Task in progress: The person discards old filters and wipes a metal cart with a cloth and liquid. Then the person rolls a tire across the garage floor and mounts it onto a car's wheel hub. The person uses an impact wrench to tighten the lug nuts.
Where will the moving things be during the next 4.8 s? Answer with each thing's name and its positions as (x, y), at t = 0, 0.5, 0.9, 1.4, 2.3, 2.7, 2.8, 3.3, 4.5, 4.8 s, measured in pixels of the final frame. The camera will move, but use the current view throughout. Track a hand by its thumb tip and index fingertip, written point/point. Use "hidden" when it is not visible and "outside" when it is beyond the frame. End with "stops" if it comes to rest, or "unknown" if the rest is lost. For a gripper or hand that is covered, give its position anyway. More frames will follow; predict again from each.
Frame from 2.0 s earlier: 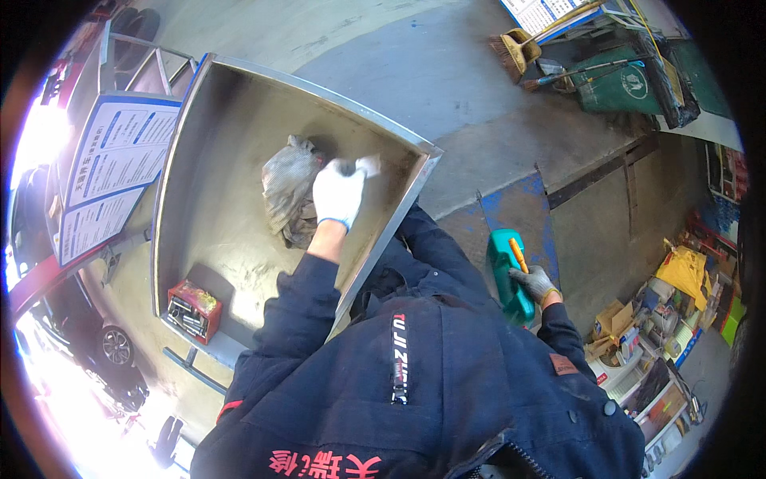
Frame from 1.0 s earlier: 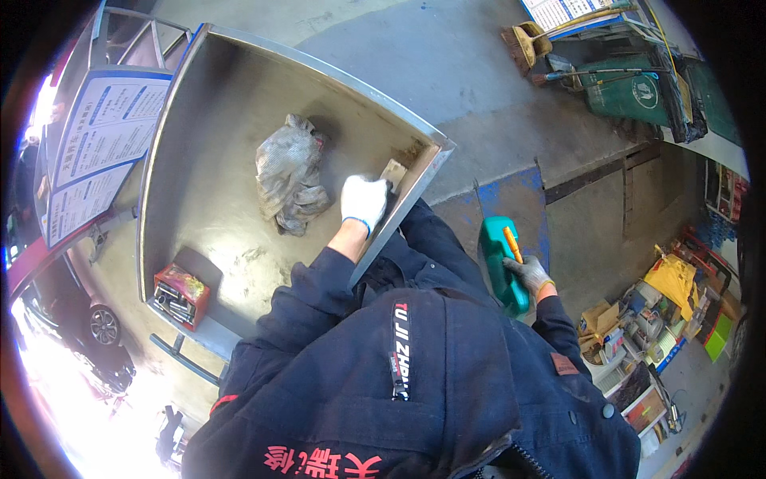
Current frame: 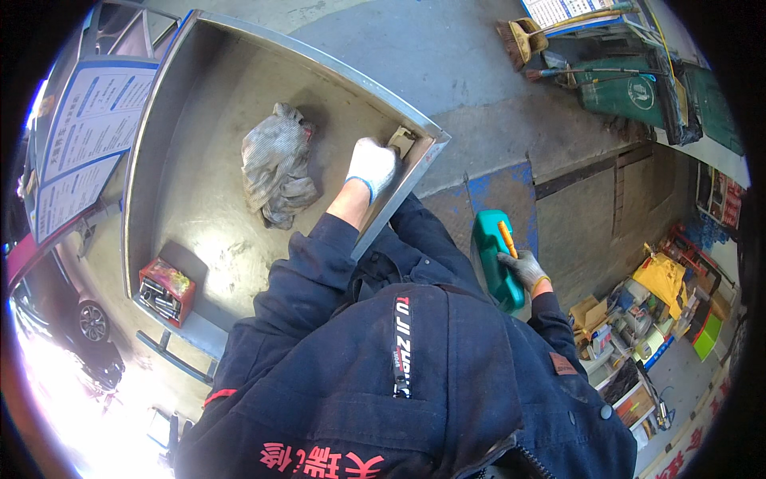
small flat scraper card: (401, 143) (402, 143) (402, 141) (372, 145) (613, 87) (659, 90) (669, 91) hidden hidden hidden
green plastic oil jug: (497, 261) (497, 262) (495, 265) (498, 272) (572, 248) (581, 248) (585, 249) (613, 225) (703, 238) (707, 228)
orange-handled screwdriver: (509, 242) (509, 243) (507, 247) (510, 252) (568, 232) (573, 254) (575, 258) (601, 237) (698, 265) (704, 242)
left hand: (391, 150)/(388, 152) (391, 151)/(389, 155) (391, 148)/(392, 153) (364, 152)/(368, 151) (607, 85)/(609, 90) (656, 85)/(656, 87) (666, 86)/(667, 89) (668, 100)/(667, 103) (695, 217)/(696, 217) (700, 210)/(701, 209)
right hand: (498, 256)/(505, 258) (498, 257)/(507, 258) (496, 261)/(503, 263) (499, 264)/(504, 268) (563, 239)/(558, 248) (571, 253)/(560, 264) (576, 256)/(563, 269) (604, 231)/(591, 237) (699, 257)/(695, 259) (705, 241)/(703, 240)

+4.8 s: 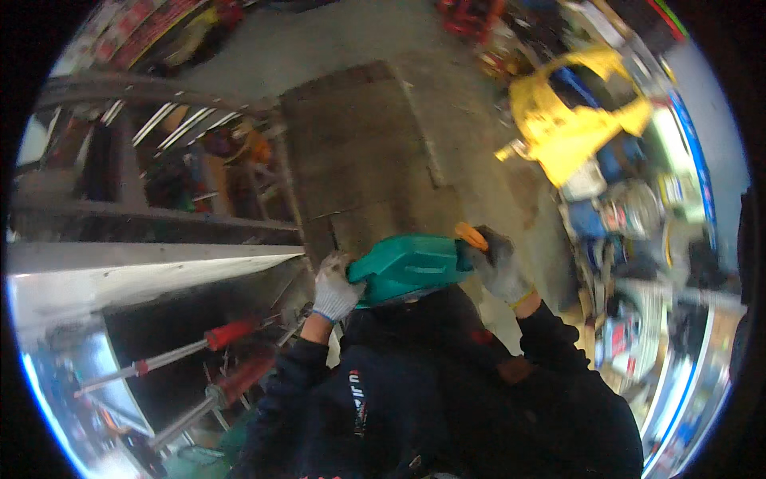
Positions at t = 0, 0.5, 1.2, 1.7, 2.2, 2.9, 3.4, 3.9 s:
green plastic oil jug: (407, 268) (324, 98) (402, 42) (573, 38) (591, 80) (608, 95) hidden hidden
orange-handled screwdriver: (474, 238) (361, 66) (483, 103) (546, 162) (547, 106) (518, 223) (455, 311) (392, 398)
left hand: (359, 282)/(354, 263) (309, 129)/(305, 131) (380, 56)/(378, 54) (552, 39)/(551, 36) (566, 91)/(576, 79) (590, 155)/(596, 159) (544, 224)/(543, 223) (542, 390)/(541, 387)
right hand: (467, 252)/(466, 241) (358, 72)/(359, 72) (478, 101)/(483, 115) (542, 152)/(542, 162) (548, 107)/(551, 111) (511, 216)/(507, 223) (449, 304)/(442, 305) (402, 392)/(386, 381)

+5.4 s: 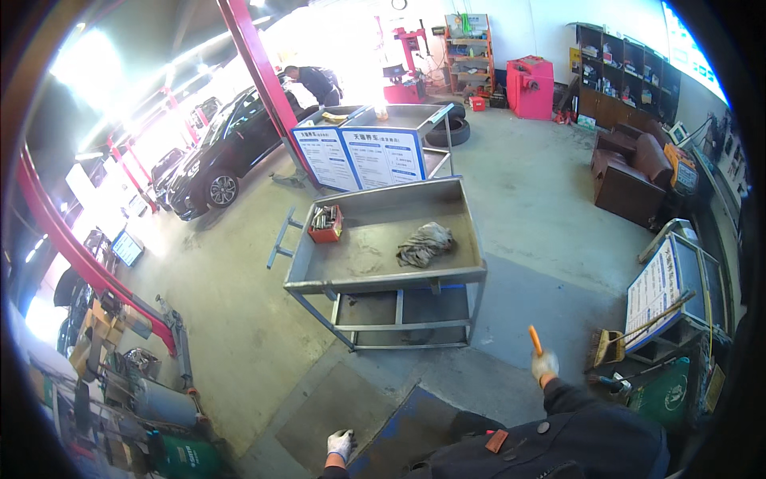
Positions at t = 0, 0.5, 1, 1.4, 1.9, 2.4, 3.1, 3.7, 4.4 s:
orange-handled screwdriver: (537, 344) (495, 257) (495, 261) (525, 240) (573, 231) (590, 236) (569, 220) (549, 186) (536, 172)
metal cart with socket box: (389, 245) (391, 252) (393, 252) (410, 244) (465, 230) (499, 209) (514, 191) (502, 169) (485, 152)
left hand: (346, 430)/(348, 431) (259, 281)/(257, 286) (272, 259)/(271, 274) (284, 264)/(286, 279) (343, 230)/(344, 248) (404, 171)/(393, 178) (445, 140)/(443, 141) (446, 130)/(443, 131) (453, 147)/(435, 147)
right hand: (534, 350)/(538, 357) (486, 255)/(494, 261) (490, 260)/(495, 263) (521, 241)/(529, 245) (567, 227)/(577, 239) (589, 249)/(594, 257) (566, 248)/(571, 254) (555, 228)/(568, 236) (531, 163)/(540, 172)

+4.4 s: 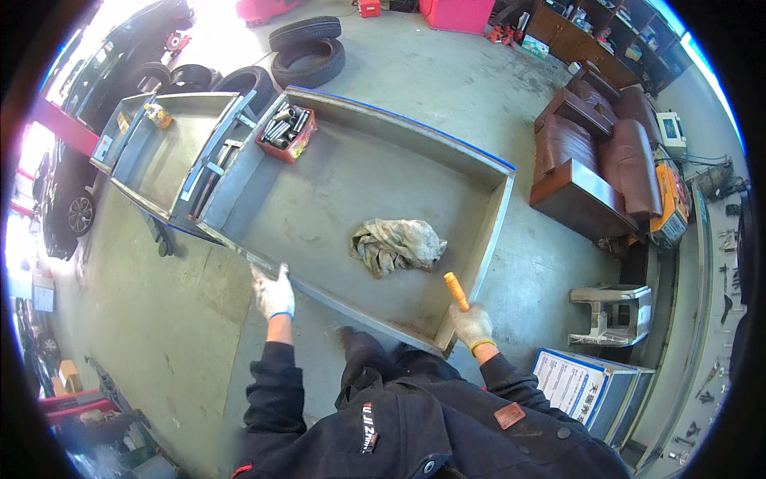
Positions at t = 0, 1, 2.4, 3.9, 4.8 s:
orange-handled screwdriver: (458, 295) (467, 261) (361, 171) (361, 171) hidden
metal cart with socket box: (359, 210) (346, 231) stops
dirty grey rag: (397, 245) (397, 245) (397, 254) (288, 292) (250, 88)
left hand: (282, 266)/(247, 268) (509, 253)/(506, 255) (393, 237)/(370, 245) (299, 280)/(300, 300) (260, 92)/(248, 103)
right hand: (451, 306)/(465, 315) (533, 279)/(529, 284) (542, 130)/(547, 134) (378, 58)/(384, 60) (390, 61)/(397, 63)

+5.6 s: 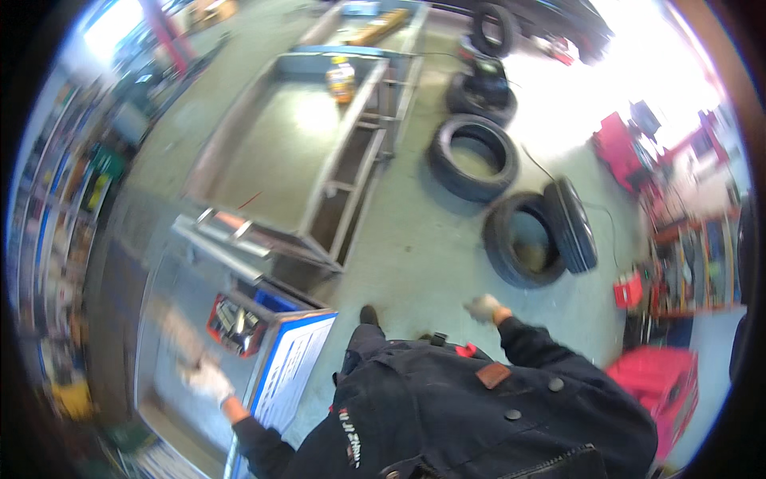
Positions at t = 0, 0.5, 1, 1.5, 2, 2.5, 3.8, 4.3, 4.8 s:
left hand: (205, 352)/(189, 354) (304, 321)/(300, 318) (396, 299)/(391, 303) (538, 201)/(534, 203) (517, 243)/(513, 247) (553, 212)/(548, 215) (586, 221)/(585, 221) (582, 218)/(579, 221) (559, 216)/(550, 219)
right hand: (463, 306)/(472, 315) (503, 352)/(504, 360) (687, 274)/(677, 286) (722, 244)/(714, 252) (699, 237)/(694, 245) (608, 285)/(604, 293) (607, 282)/(603, 288) (615, 279)/(611, 286) (617, 277)/(614, 284)

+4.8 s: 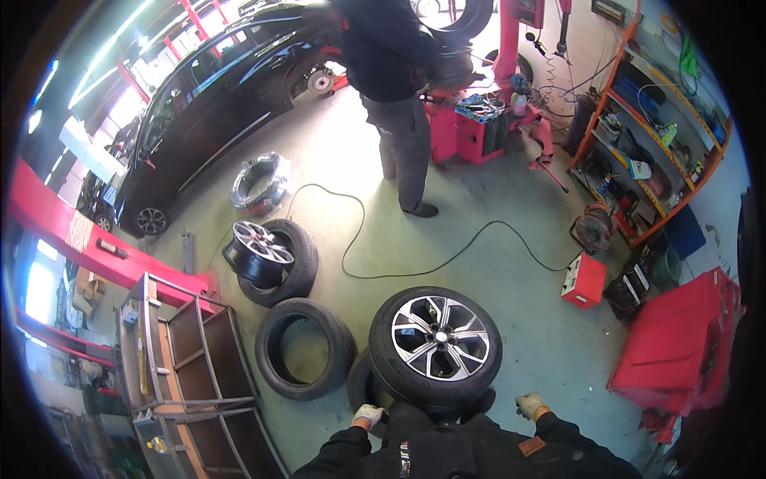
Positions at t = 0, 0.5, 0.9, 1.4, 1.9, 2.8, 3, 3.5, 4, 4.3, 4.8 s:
tire mounted on alloy wheel: (436, 345) (436, 345) (436, 345) (436, 345) (436, 345) (431, 345) (452, 330) (508, 304) (518, 322) (518, 325) (518, 313)
left hand: (383, 409)/(378, 412) (390, 405)/(388, 410) (381, 414)/(380, 419) (387, 405)/(387, 408) (384, 410)/(385, 417) (379, 375)/(394, 377) (419, 344)/(422, 356) (514, 274)/(490, 275) (515, 336)/(503, 327) (507, 345)/(499, 336) (502, 341)/(495, 335)
right hand: (517, 399)/(517, 407) (513, 388)/(514, 396) (517, 398)/(520, 407) (519, 400)/(520, 407) (506, 407)/(510, 417) (440, 376)/(450, 360) (489, 345)/(494, 340) (562, 314)/(549, 316) (579, 316)/(568, 318) (579, 326)/(568, 327) (574, 298)/(567, 302)

